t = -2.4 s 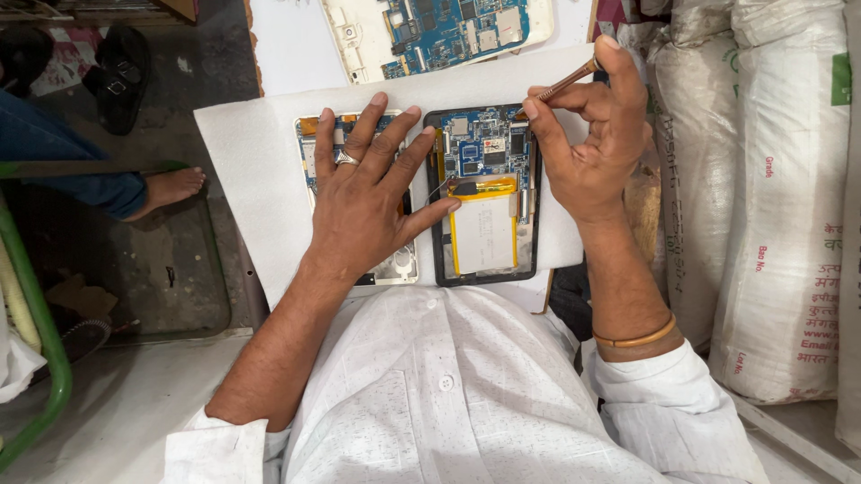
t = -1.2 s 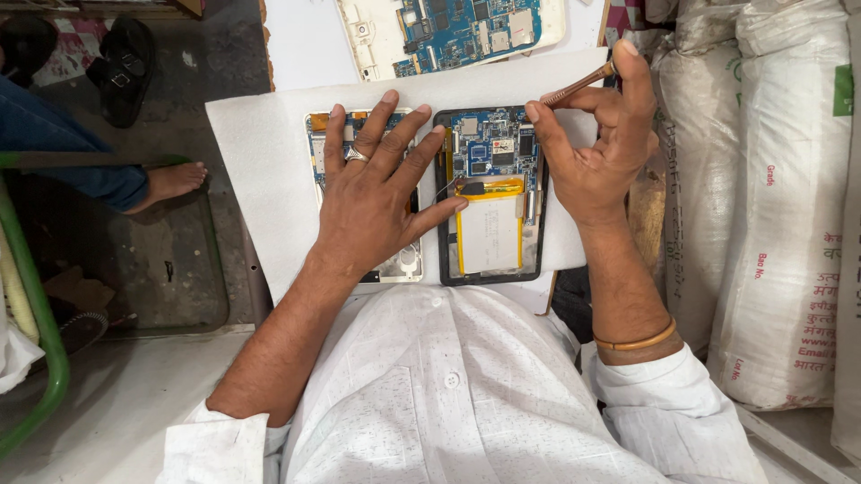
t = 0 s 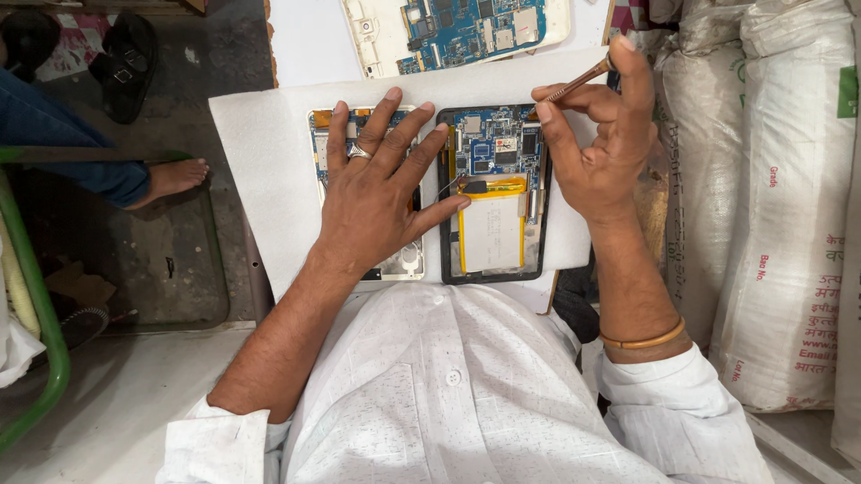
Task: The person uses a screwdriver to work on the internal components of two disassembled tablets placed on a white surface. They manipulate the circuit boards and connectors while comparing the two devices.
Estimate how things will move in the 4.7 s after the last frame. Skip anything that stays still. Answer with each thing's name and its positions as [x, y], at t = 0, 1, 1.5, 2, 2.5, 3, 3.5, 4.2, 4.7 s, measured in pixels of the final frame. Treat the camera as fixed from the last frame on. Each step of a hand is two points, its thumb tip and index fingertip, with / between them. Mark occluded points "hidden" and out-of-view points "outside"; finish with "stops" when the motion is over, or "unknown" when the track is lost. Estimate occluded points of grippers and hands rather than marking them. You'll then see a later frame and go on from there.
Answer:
right hand: [542, 103]/[616, 45] [535, 104]/[601, 49] [553, 93]/[638, 37] [559, 88]/[647, 34] [550, 90]/[634, 32] [541, 98]/[616, 47] [539, 97]/[613, 42] [540, 100]/[607, 45] [538, 103]/[608, 53]

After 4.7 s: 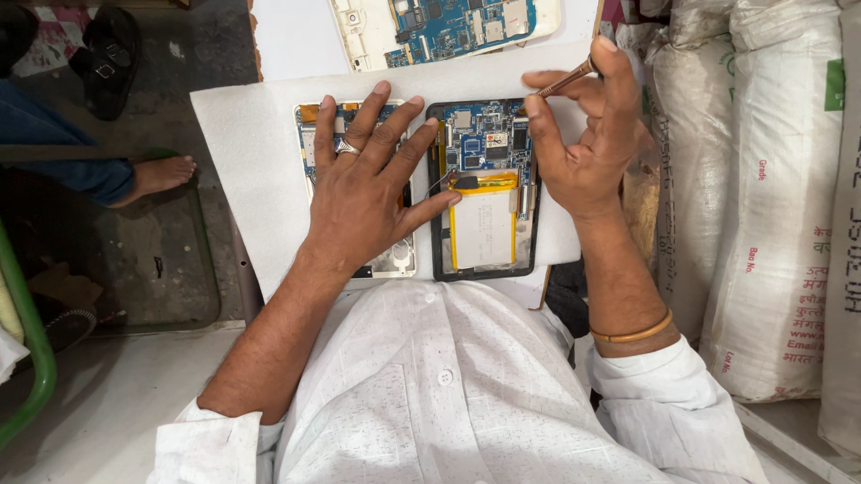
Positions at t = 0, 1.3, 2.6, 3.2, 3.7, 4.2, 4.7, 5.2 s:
copper-colored precision screwdriver: [560, 85] [577, 79] [577, 82] [538, 125] [511, 150] [504, 157] stops
left hand: [457, 207]/[433, 133] [457, 206]/[431, 133] [457, 206]/[432, 131] [456, 205]/[440, 156] [452, 213]/[445, 203] [451, 213]/[442, 206] [453, 218]/[439, 201] [448, 214]/[437, 209]
right hand: [530, 98]/[601, 46] [559, 89]/[638, 36] [559, 92]/[636, 44] [523, 132]/[598, 70] [489, 162]/[557, 105] [485, 170]/[552, 114] stops

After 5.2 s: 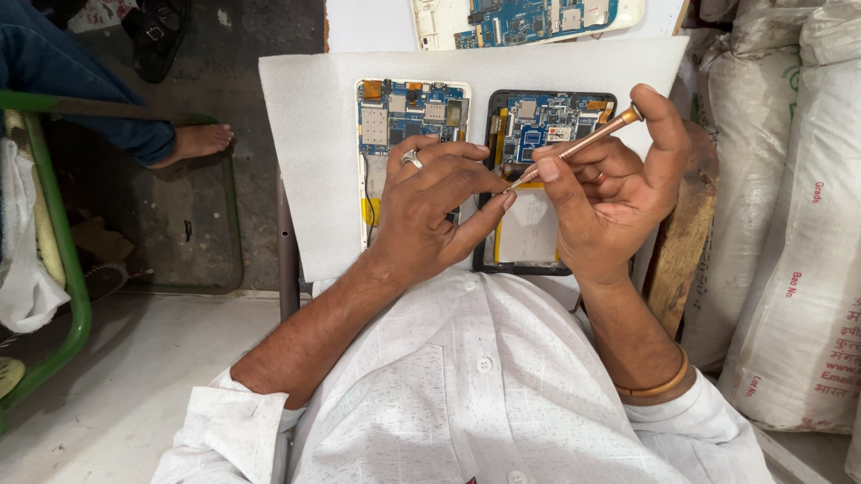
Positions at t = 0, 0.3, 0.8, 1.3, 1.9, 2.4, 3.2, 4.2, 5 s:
copper-colored precision screwdriver: [574, 149] [580, 154] [572, 162] [550, 180] [544, 185] [622, 145] [679, 90] [665, 92] [656, 97]
left hand: [509, 203]/[498, 197] [508, 203]/[496, 199] [506, 203]/[496, 197] [502, 202]/[493, 197] [500, 196]/[490, 192] [506, 201]/[492, 186] [512, 201]/[507, 168] stops
right hand: [551, 158]/[636, 104] [556, 163]/[645, 111] [547, 172]/[634, 115] [525, 188]/[593, 147] [520, 194]/[586, 159] [593, 148]/[706, 110] [649, 99]/[769, 56] [636, 99]/[741, 59] [625, 104]/[716, 67]

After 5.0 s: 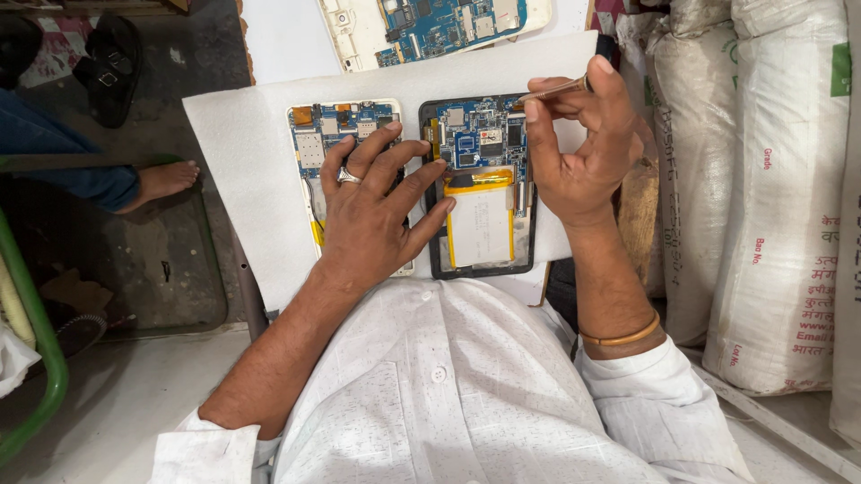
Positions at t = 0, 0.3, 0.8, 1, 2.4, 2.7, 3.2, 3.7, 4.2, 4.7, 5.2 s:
copper-colored precision screwdriver: [554, 91] [552, 89] [551, 77] [545, 79] [541, 67] [550, 69] [546, 70] [555, 69] [537, 78] [550, 80] [548, 80]
right hand: [532, 101]/[596, 59] [532, 98]/[592, 54] [531, 88]/[589, 39] [516, 84]/[569, 33] [520, 86]/[566, 28] [521, 78]/[578, 20] [517, 92]/[577, 34] [523, 92]/[594, 32] [509, 87]/[566, 37] [527, 95]/[595, 43] [516, 90]/[586, 33]

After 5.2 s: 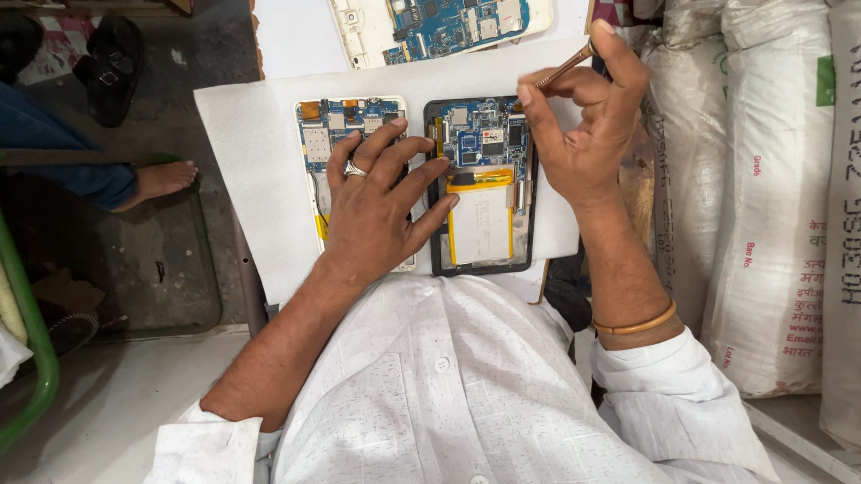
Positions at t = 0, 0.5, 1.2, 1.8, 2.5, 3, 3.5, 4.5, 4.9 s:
copper-colored precision screwdriver: [557, 75] [547, 74] [569, 45] [600, 50] [561, 162] [564, 155] [576, 152] [563, 146] [561, 147]
black opened tablet with yellow-edged battery: [482, 186] [482, 186] [482, 186] [482, 186] [467, 185] [464, 181] stops
left hand: [452, 201]/[441, 169] [452, 200]/[442, 169] [457, 199]/[443, 174] [447, 217]/[437, 183] [377, 227]/[348, 171] [380, 214]/[343, 164] [330, 214]/[274, 158] [409, 280]/[396, 240] [410, 284]/[399, 237]
right hand: [524, 86]/[596, 28] [511, 79]/[575, 36] [554, 59]/[646, 1] [578, 55]/[672, 2] [549, 169]/[601, 105] [547, 154]/[624, 106] [553, 155]/[638, 114] [541, 150]/[620, 104] [539, 149]/[617, 104]

